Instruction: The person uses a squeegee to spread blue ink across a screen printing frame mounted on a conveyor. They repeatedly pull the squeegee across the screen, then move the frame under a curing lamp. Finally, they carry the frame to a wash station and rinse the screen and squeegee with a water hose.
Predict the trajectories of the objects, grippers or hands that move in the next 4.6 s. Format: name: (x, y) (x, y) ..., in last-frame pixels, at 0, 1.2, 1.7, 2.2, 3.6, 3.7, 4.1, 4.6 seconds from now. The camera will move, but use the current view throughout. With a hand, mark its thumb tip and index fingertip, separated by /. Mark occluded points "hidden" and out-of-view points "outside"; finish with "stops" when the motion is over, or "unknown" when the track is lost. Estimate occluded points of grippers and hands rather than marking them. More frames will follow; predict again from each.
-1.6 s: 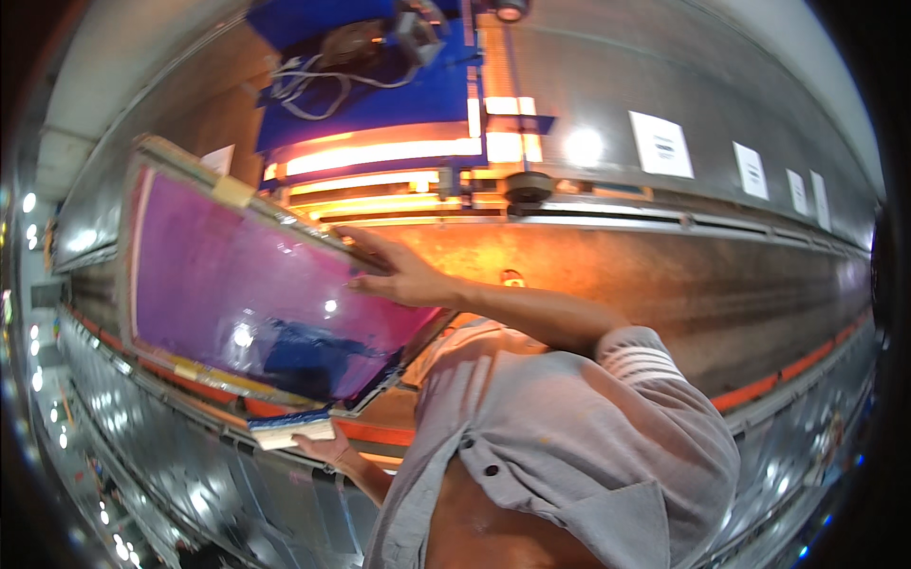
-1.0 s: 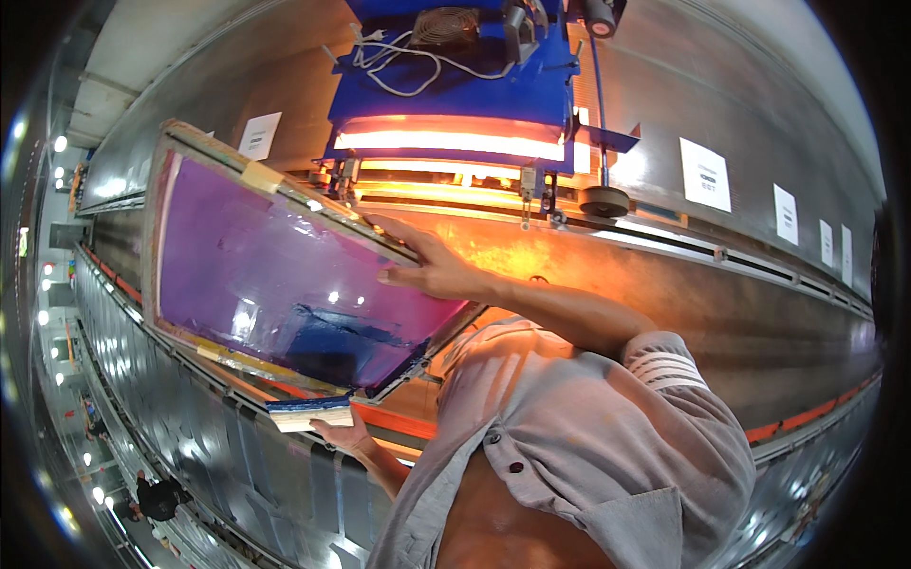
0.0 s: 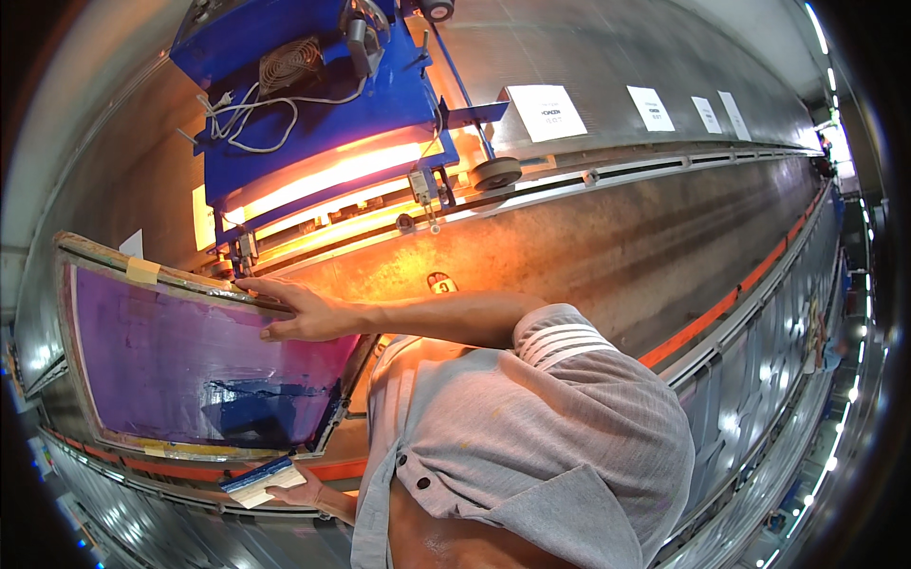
purple mesh screen printing frame: (202, 358) (204, 359) (205, 361) (203, 361) (161, 344) (150, 339) (206, 370) (203, 349)
wooden squeegee: (263, 482) (265, 482) (262, 480) (260, 479) (213, 471) (192, 479) (200, 484) (181, 458)
left hand: (263, 491)/(251, 470) (264, 493)/(249, 470) (260, 490)/(245, 473) (260, 488)/(243, 472) (207, 479)/(200, 457) (187, 484)/(180, 462) (192, 489)/(191, 479) unknown
right hand: (265, 339)/(236, 279) (261, 341)/(234, 283) (258, 344)/(231, 287) (255, 346)/(228, 289) (213, 320)/(202, 295) (221, 337)/(208, 319) (297, 386)/(286, 384) outside

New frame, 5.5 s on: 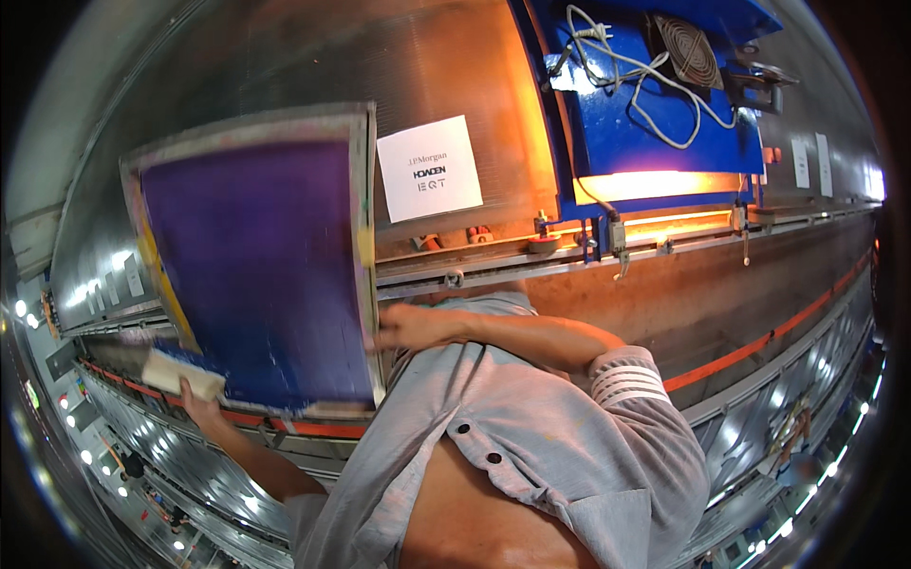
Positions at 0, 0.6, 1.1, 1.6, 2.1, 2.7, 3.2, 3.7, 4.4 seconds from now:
purple mesh screen printing frame: (263, 263) (375, 125) (399, 143) (391, 149) (334, 174) (334, 174) (334, 174) (334, 174) (359, 183)
wooden squeegee: (184, 373) (299, 200) (323, 212) (328, 223) (363, 214) (363, 194) (352, 214) (352, 252) (337, 194)
left hand: (177, 376)/(182, 363) (291, 210)/(301, 196) (318, 220)/(325, 207) (332, 228)/(336, 222) (350, 230)/(352, 217) (347, 199)/(356, 191) (333, 224)/(341, 219) (339, 255)/(350, 244) (318, 208)/(328, 195)
right hand: (375, 345)/(372, 326) (490, 105)/(503, 100) (504, 132)/(516, 119) (492, 139)/(504, 128) (401, 176)/(407, 161) (381, 189)/(378, 185) (371, 208)/(374, 206) (374, 251)/(367, 240) (447, 166)/(464, 151)

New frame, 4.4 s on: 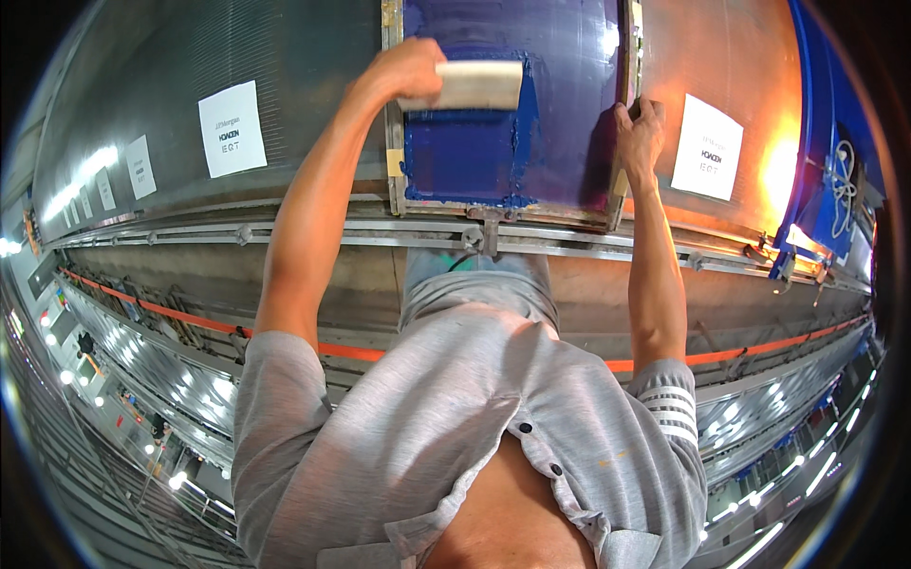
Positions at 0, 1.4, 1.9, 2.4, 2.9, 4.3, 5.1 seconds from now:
purple mesh screen printing frame: (512, 83) (227, 101) (258, 103) (196, 123) (196, 123) (196, 123) (265, 106)
wooden squeegee: (463, 85) (249, 181) (251, 182) (250, 145) (247, 176) (243, 138) (246, 117)
left hand: (427, 99)/(443, 84) (229, 191)/(240, 173) (234, 185)/(243, 172) (231, 153)/(242, 145) (237, 181)/(246, 168) (230, 143)/(240, 133) (224, 136)/(239, 119)
right hand: (618, 106)/(639, 97) (367, 86)/(379, 71) (375, 86)/(387, 74) (260, 117)/(270, 93) (266, 177)/(260, 167) (264, 136)/(258, 128) (377, 81)/(393, 73)

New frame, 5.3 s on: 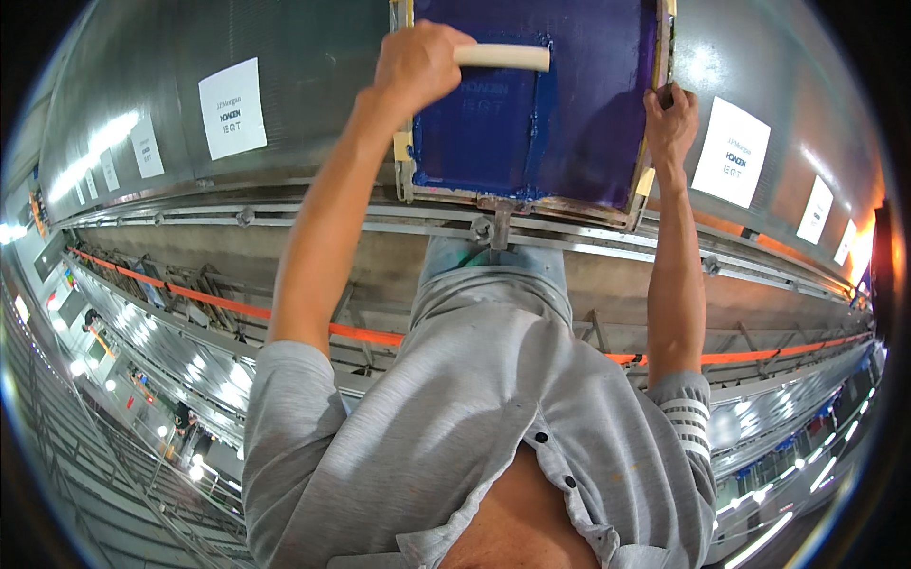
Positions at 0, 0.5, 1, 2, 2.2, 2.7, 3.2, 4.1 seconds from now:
purple mesh screen printing frame: (534, 78) (465, 53) (240, 75) (324, 50) (340, 39) (339, 30) (339, 29) (280, 49)
wooden squeegee: (487, 57) (435, 173) (251, 168) (224, 169) (219, 170) (216, 172) (215, 173) (244, 180)
left hand: (448, 59)/(471, 46) (403, 186)/(419, 154) (228, 183)/(239, 158) (210, 177)/(219, 159) (212, 176)/(218, 161) (210, 176)/(216, 163) (215, 180)/(216, 164) (229, 190)/(235, 171)
right hand: (651, 92)/(663, 90) (638, 77)/(650, 68) (372, 64)/(384, 47) (340, 76)/(364, 50) (339, 76)/(363, 50) (332, 81)/(354, 55) (332, 80)/(354, 57) (355, 73)/(369, 56)

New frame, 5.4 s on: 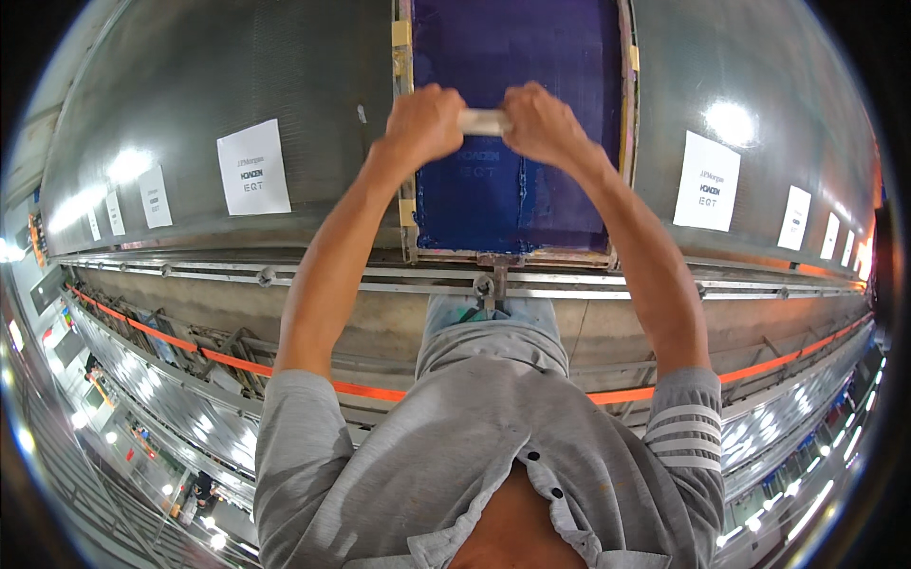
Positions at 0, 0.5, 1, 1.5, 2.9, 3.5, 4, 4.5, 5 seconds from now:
purple mesh screen printing frame: (515, 121) (515, 121) (515, 121) (522, 123) (267, 140) (235, 160) stops
wooden squeegee: (480, 122) (481, 180) (476, 243) (470, 154) (275, 225) (283, 218) (275, 197) (269, 154) (273, 202)
left hand: (448, 128)/(452, 126) (450, 179)/(454, 176) (456, 241)/(464, 235) (441, 171)/(446, 153) (254, 234)/(265, 214) (263, 221)/(274, 209) (262, 202)/(271, 191) (247, 166)/(256, 160) (253, 200)/(265, 194)
right hand: (513, 126)/(512, 120) (511, 171)/(511, 164) (500, 251)/(496, 225) (621, 142)/(635, 129) (399, 130)/(408, 114) (321, 137)/(345, 109) (291, 198)/(289, 190) (287, 150)/(291, 147) (292, 197)/(290, 188)

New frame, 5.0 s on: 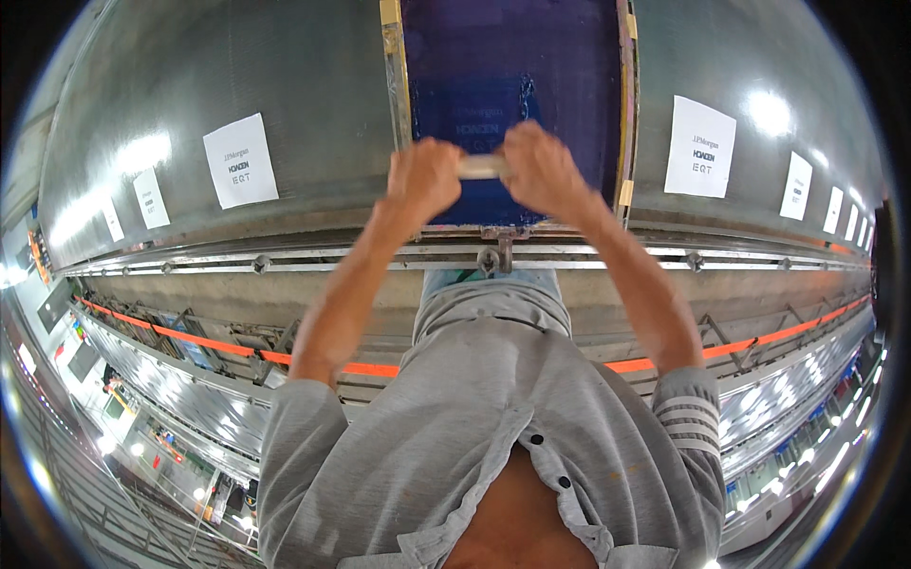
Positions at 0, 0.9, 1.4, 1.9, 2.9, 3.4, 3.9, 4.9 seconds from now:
purple mesh screen printing frame: (512, 102) (516, 104) (518, 103) (434, 94) (241, 120) (301, 99) (331, 88) (331, 84)
wooden squeegee: (478, 166) (472, 184) (481, 117) (425, 204) (258, 207) (239, 219) (226, 222) (224, 222)
left hand: (445, 162)/(455, 156) (450, 195)/(450, 176) (447, 121)/(466, 103) (402, 215)/(413, 188) (236, 216)/(248, 199) (222, 229)/(230, 209) (220, 229)/(224, 213) (218, 229)/(221, 212)
right hand: (513, 162)/(508, 150) (612, 108)/(641, 98) (627, 109)/(639, 98) (593, 93)/(608, 80) (359, 113)/(369, 100) (337, 119)/(357, 98) (332, 123)/(351, 101) (330, 124)/(349, 101)

